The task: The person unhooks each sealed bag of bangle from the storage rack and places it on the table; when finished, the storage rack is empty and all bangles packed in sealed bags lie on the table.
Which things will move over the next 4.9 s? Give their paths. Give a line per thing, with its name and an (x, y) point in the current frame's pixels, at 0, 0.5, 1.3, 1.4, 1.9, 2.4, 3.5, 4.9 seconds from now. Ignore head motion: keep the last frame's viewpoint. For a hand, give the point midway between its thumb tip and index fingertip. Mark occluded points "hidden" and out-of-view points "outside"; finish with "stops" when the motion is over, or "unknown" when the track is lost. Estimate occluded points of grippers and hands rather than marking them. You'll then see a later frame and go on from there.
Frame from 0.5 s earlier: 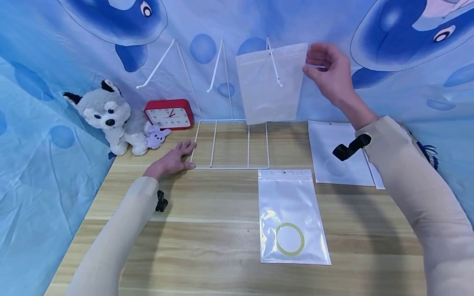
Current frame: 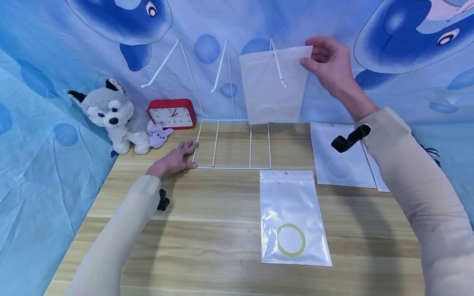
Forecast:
white sealed bag with pale bangle: (275, 86) (276, 88) (275, 88) (276, 89) (278, 96) (280, 103) (283, 119) (272, 145)
right hand: (301, 48) (289, 48) (283, 50) (283, 50) (286, 54) (289, 61) (296, 75) (287, 108)

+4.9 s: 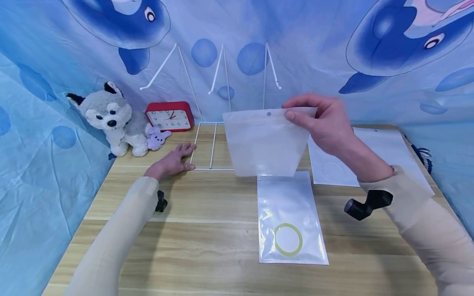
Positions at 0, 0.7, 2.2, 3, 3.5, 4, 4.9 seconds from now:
white sealed bag with pale bangle: (267, 145) (247, 163) (225, 201) (226, 209) (226, 211) stops
right hand: (281, 110) (260, 134) (232, 159) (231, 166) (230, 171) stops

